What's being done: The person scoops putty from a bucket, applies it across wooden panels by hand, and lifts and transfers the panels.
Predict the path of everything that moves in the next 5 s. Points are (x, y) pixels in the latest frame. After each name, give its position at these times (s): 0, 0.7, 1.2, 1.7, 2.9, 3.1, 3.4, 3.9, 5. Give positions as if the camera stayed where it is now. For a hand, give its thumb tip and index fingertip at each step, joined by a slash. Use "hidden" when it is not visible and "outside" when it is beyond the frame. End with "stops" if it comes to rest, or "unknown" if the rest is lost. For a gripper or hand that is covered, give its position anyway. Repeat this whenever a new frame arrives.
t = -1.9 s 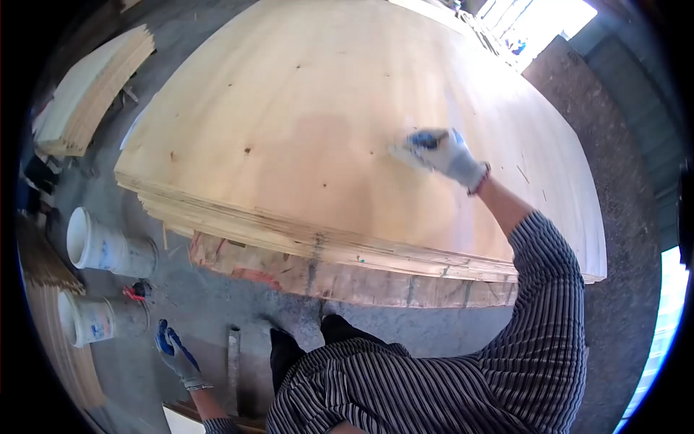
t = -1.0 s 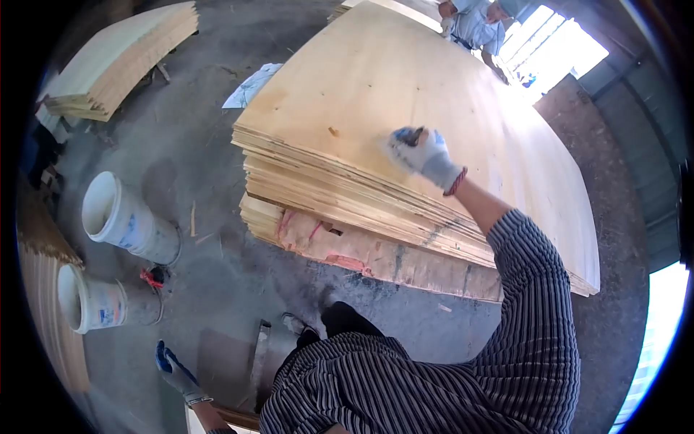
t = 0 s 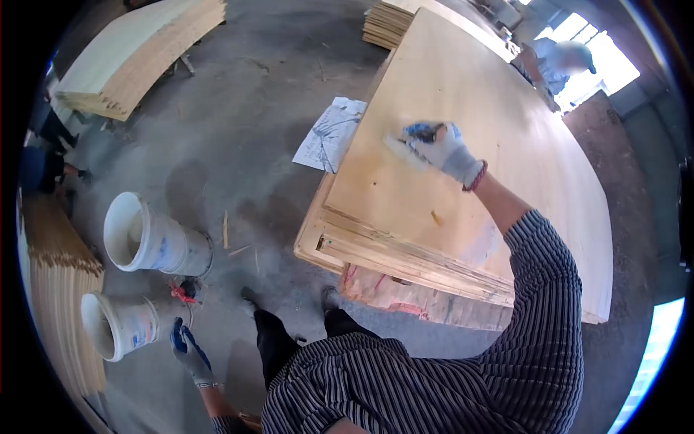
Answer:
putty knife loaded with putty: (408, 143) (101, 245) (96, 245) hidden hidden hidden hidden hidden hidden
left hand: (183, 330)/(177, 321) (112, 294)/(109, 287) (90, 318)/(88, 311) unknown
right hand: (406, 141)/(411, 138) (101, 238)/(99, 229) (94, 244)/(96, 234) (201, 249)/(209, 247) (394, 274)/(415, 273) (404, 265)/(419, 269) (389, 274)/(400, 276) (384, 281)/(391, 248) (404, 275)/(401, 272)

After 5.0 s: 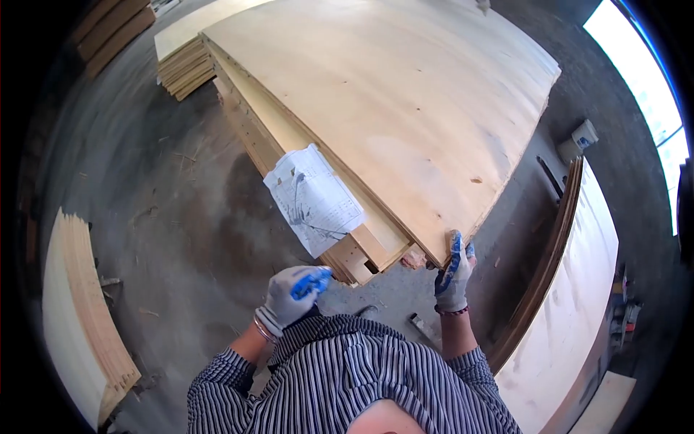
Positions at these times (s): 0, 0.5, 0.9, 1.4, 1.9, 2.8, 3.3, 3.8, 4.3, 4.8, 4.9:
left hand: (322, 290)/(328, 275) (273, 236)/(280, 225) (342, 360)/(366, 335) outside outside outside/(520, 431) outside (457, 283)/(472, 261) (428, 223)/(435, 206) stops

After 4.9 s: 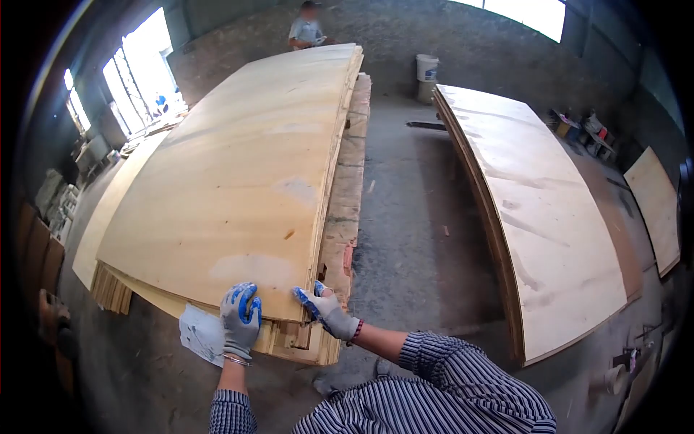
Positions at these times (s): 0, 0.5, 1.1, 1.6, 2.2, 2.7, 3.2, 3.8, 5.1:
large pale plywood panel: (244, 152) (244, 152) (244, 152) (208, 211) (303, 199) (363, 183) (670, 182) (618, 240) (592, 311)
left hand: (257, 302)/(253, 290) (253, 304)/(248, 293) (245, 303)/(242, 293) (195, 324)/(180, 312) (157, 303)/(151, 294) (92, 277)/(86, 250) unknown
right hand: (297, 290)/(294, 284) (291, 288)/(295, 291) (289, 287)/(295, 290) (325, 343)/(324, 342) (518, 349)/(509, 350) (432, 345)/(425, 353) (474, 327)/(462, 329) (515, 332)/(512, 344) outside

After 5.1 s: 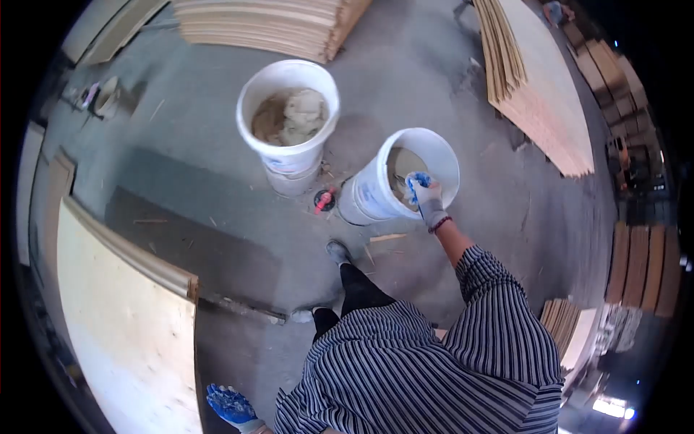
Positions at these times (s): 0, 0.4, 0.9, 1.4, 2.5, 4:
putty knife loaded with putty: hidden hidden (410, 175) (395, 190) (377, 170) (140, 313)
left hand: (212, 404)/(208, 387) (216, 348)/(222, 335) (211, 352)/(211, 335) (221, 352)/(220, 339) (241, 400)/(240, 390) (171, 379)/(165, 385)
right hand: (409, 180)/(408, 179) (404, 184)/(404, 178) (412, 169)/(410, 171) (399, 188)/(397, 188) (390, 167)/(387, 160) (139, 311)/(138, 312)

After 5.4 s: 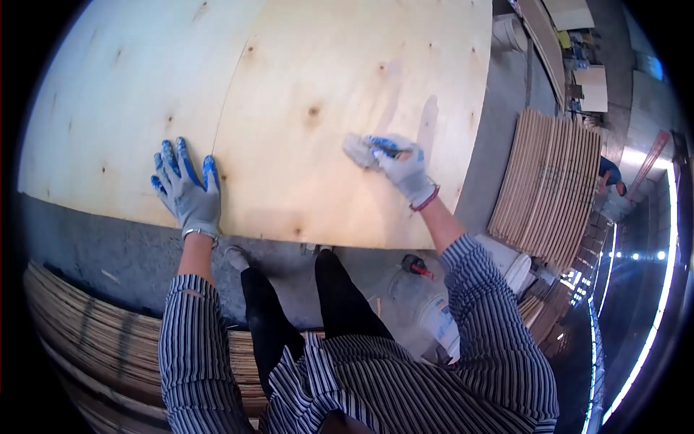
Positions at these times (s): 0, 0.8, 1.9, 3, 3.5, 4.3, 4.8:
putty knife loaded with putty: (367, 150) (310, 56) (179, 230) (169, 213) (120, 195) hidden hidden
left hand: (204, 160)/(179, 139) (99, 126)/(83, 117) (99, 130)/(84, 121) (99, 130)/(84, 121) (37, 224)/(33, 211) unknown
right hand: (376, 152)/(372, 142) (320, 52)/(316, 44) (192, 246)/(175, 229) (177, 224)/(174, 204) (119, 192)/(122, 183) unknown

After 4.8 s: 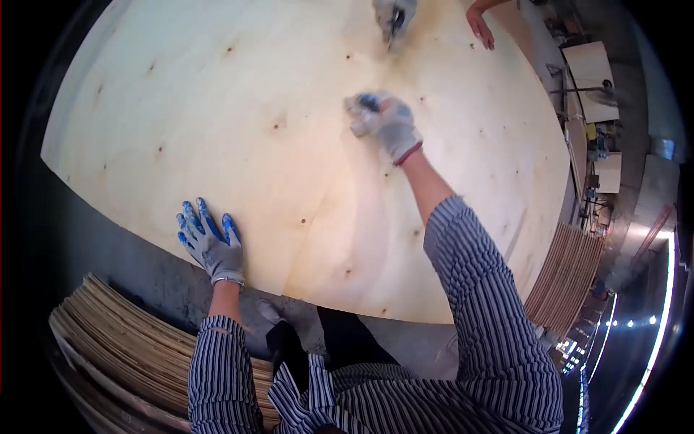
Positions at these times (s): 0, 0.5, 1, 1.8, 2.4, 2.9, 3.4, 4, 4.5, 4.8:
putty knife loaded with putty: (362, 111) (281, 310) (409, 270) (416, 264) (286, 306) (195, 221) (134, 191) (110, 287) (42, 296) hidden
left hand: (222, 218)/(198, 199) (224, 214)/(198, 198) (222, 210)/(197, 195) (221, 209)/(196, 194) (214, 217)/(194, 199) (108, 336)/(104, 327) (131, 351)/(128, 342) (110, 355)/(105, 346) unknown
right hand: (355, 106)/(358, 111) (289, 319)/(276, 307) (419, 267)/(423, 258) (426, 260)/(429, 253) (294, 304)/(295, 294) (197, 220)/(196, 209) (133, 186)/(136, 174) (107, 276)/(107, 270) unknown

